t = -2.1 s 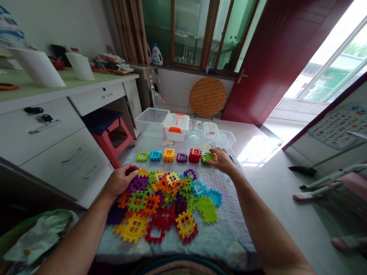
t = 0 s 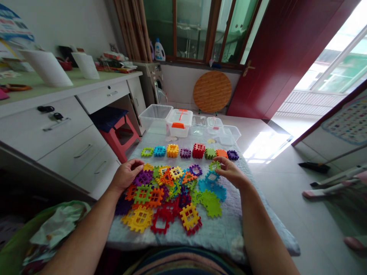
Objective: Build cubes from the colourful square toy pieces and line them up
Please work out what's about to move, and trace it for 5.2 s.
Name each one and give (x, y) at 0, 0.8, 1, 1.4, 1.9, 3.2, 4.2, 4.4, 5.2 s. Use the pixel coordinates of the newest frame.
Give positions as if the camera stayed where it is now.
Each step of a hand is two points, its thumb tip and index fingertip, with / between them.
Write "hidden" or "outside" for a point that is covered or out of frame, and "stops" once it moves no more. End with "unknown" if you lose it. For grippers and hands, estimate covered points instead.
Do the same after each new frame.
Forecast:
green window square piece: hidden hidden hidden (190, 185) (192, 184) (201, 186) (212, 172) stops
right hand: (215, 171)/(213, 162) (200, 177)/(199, 171) (193, 183)/(191, 178) (195, 180)/(193, 176) (191, 193)/(191, 180) (206, 169)/(206, 169) (214, 164)/(214, 161) (212, 168)/(211, 164) (215, 178)/(210, 166)

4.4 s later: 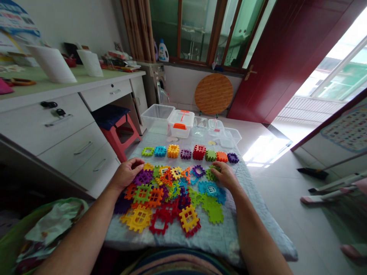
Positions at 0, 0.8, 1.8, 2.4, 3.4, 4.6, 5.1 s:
green square piece: (215, 169) (212, 173) (212, 153) (211, 154) (212, 155) hidden hidden
green window square piece: (211, 175) (212, 174) (212, 153) stops
dark purple square frame piece: (198, 171) (198, 171) (198, 171) (198, 171) (212, 170) (237, 154) (234, 156)
right hand: (212, 169)/(211, 166) (215, 180)/(210, 168) (216, 159)/(214, 150) (214, 157)/(212, 147) (214, 169)/(212, 166) (240, 159)/(238, 152) (237, 160)/(234, 154)

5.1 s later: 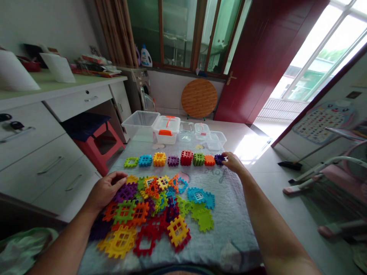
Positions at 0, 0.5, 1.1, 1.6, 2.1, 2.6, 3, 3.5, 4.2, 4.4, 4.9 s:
green window square piece: (125, 212) (125, 212) (125, 212) (125, 212) (125, 212) (125, 212) (126, 211) (131, 213) (157, 204) (157, 203) (176, 187)
yellow window square piece: (122, 241) (122, 241) (122, 241) (122, 241) (122, 241) (122, 241) (122, 241) (128, 237) (154, 222) stops
left hand: (128, 179)/(126, 177) (127, 179)/(127, 177) (128, 179)/(127, 178) (127, 179)/(127, 178) (127, 179)/(127, 177) (121, 175)/(122, 172) (119, 218)/(121, 191) (130, 253)/(134, 208) (149, 214)/(152, 202) (150, 215)/(151, 203) (124, 196)/(124, 188)
right hand: (224, 162)/(221, 156) (223, 163)/(219, 154) (220, 164)/(217, 153) (170, 215)/(165, 185) (168, 235)/(152, 203) (163, 241)/(147, 220) (145, 246)/(137, 242) (164, 221)/(153, 220) (166, 208)/(160, 201) (151, 222)/(156, 198) (180, 195)/(172, 180)

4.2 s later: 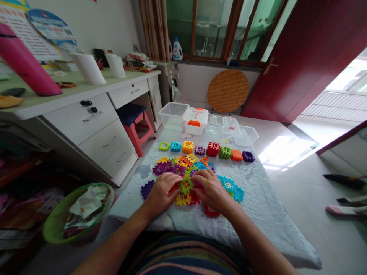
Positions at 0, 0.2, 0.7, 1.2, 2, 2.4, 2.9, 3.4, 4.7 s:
green window square piece: (186, 184) (187, 183) (205, 173) (227, 152) stops
light blue window square piece: (228, 185) (228, 185) (228, 185) (228, 185) (228, 185) (228, 185) (231, 181) (235, 172) (234, 175)
light blue solid square piece: hidden hidden hidden hidden hidden hidden (222, 181) (234, 170) (234, 168)
left hand: (181, 190)/(183, 181) (182, 191)/(182, 181) (162, 171)/(161, 165) (169, 158)/(168, 157) (168, 162)/(167, 160) stops
right hand: (195, 188)/(190, 182) (183, 196)/(186, 179) (208, 180)/(202, 166) (234, 157)/(230, 148) (227, 154)/(223, 143) (228, 155)/(226, 142) (229, 188)/(223, 175) (235, 166)/(232, 173) (240, 168)/(239, 166)

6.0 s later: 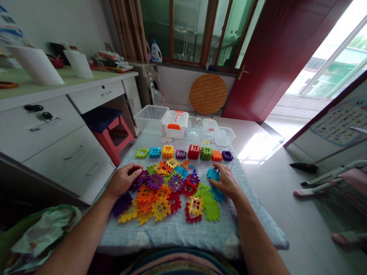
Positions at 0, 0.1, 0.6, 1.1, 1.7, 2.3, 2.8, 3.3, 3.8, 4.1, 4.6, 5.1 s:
light blue window square piece: (213, 176) (213, 176) (213, 176) (196, 175) (190, 183) (149, 148) (154, 151) (156, 152) (155, 152) (155, 152) hidden hidden
light blue solid square piece: (213, 173) (213, 174) (213, 174) (196, 174) (190, 182) (149, 147) (154, 149) stops
left hand: (143, 170)/(142, 169) (143, 171)/(143, 169) (143, 170)/(142, 168) (167, 183)/(169, 168) (190, 191)/(191, 176) (147, 154)/(148, 143) (151, 158)/(154, 146) (152, 159)/(158, 148) unknown
right hand: (212, 180)/(212, 167) (212, 180)/(211, 167) (214, 180)/(213, 165) (196, 183)/(197, 161) (192, 192)/(192, 164) (213, 169)/(213, 162) (213, 171)/(212, 164) stops

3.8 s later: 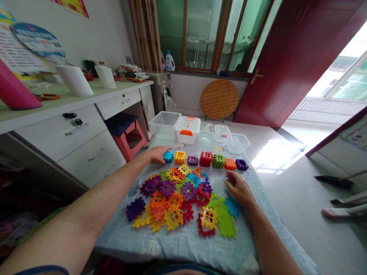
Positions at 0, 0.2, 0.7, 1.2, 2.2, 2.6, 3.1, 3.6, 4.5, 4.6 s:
yellow window square piece: (184, 170) (184, 170) (184, 170) (184, 170) (185, 173) (186, 175) (187, 177) (177, 178) stops
yellow window square piece: (173, 217) (173, 217) (173, 217) (173, 217) (173, 217) (173, 217) (173, 217) (173, 217) (172, 224) (172, 224)

